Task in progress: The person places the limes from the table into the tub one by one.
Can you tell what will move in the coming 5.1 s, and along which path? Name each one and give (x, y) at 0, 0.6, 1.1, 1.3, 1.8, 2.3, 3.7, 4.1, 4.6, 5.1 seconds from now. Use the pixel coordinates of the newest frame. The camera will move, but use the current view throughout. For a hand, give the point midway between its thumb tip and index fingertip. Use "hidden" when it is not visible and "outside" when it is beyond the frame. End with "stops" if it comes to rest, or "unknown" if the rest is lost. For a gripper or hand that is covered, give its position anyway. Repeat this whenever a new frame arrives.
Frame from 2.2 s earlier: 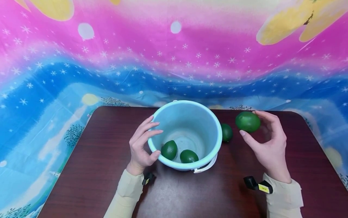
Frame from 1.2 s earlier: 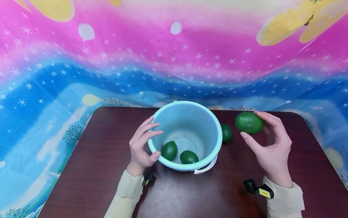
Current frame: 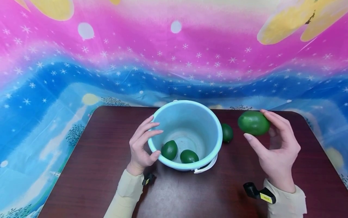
green lime: (253, 123) (252, 125) (249, 125) (249, 125) (246, 126) (243, 127) (231, 132) (228, 132) (224, 133) (221, 135)
right hand: (258, 124) (257, 126) (254, 126) (254, 126) (251, 128) (247, 128) (235, 133) (232, 134) (228, 135) (225, 136)

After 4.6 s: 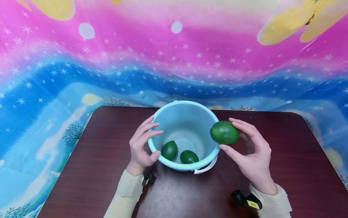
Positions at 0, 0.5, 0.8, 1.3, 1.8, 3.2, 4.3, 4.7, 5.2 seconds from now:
green lime: (225, 133) (222, 134) (219, 135) (217, 136) (215, 137) (212, 137) (200, 143) (181, 139) (181, 139)
right hand: (228, 134) (226, 136) (223, 137) (221, 138) (219, 138) (217, 140) (217, 142) (219, 142) (223, 139)

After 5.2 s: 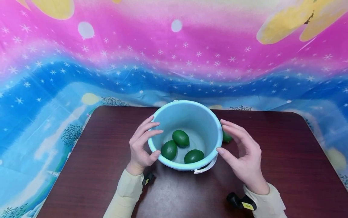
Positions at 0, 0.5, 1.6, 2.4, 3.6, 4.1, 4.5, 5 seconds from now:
right hand: (222, 138) (229, 132) (245, 122) (250, 118) (242, 119) (238, 121) (233, 123) (228, 126)

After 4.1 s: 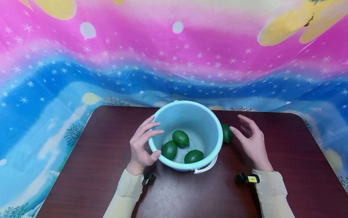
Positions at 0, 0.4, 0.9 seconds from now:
right hand: (238, 122) (233, 124) (228, 127)

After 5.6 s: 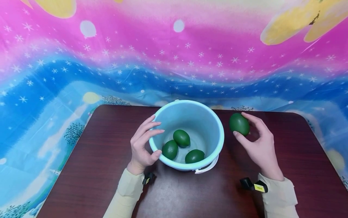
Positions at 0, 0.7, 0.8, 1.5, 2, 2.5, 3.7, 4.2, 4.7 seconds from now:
green lime: (239, 125) (243, 123) (244, 123) (245, 121) (248, 121) (250, 121) (250, 123) stops
right hand: (241, 123) (247, 123) (247, 123) (248, 121) (252, 121) (253, 121) (256, 122) stops

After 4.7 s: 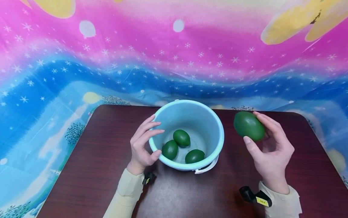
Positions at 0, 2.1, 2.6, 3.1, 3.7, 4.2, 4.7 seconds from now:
green lime: (249, 126) (239, 129) (238, 129) (236, 130) (234, 130) (232, 131) (230, 131)
right hand: (254, 127) (247, 131) (246, 132) (245, 132) (241, 133) (240, 135) unknown

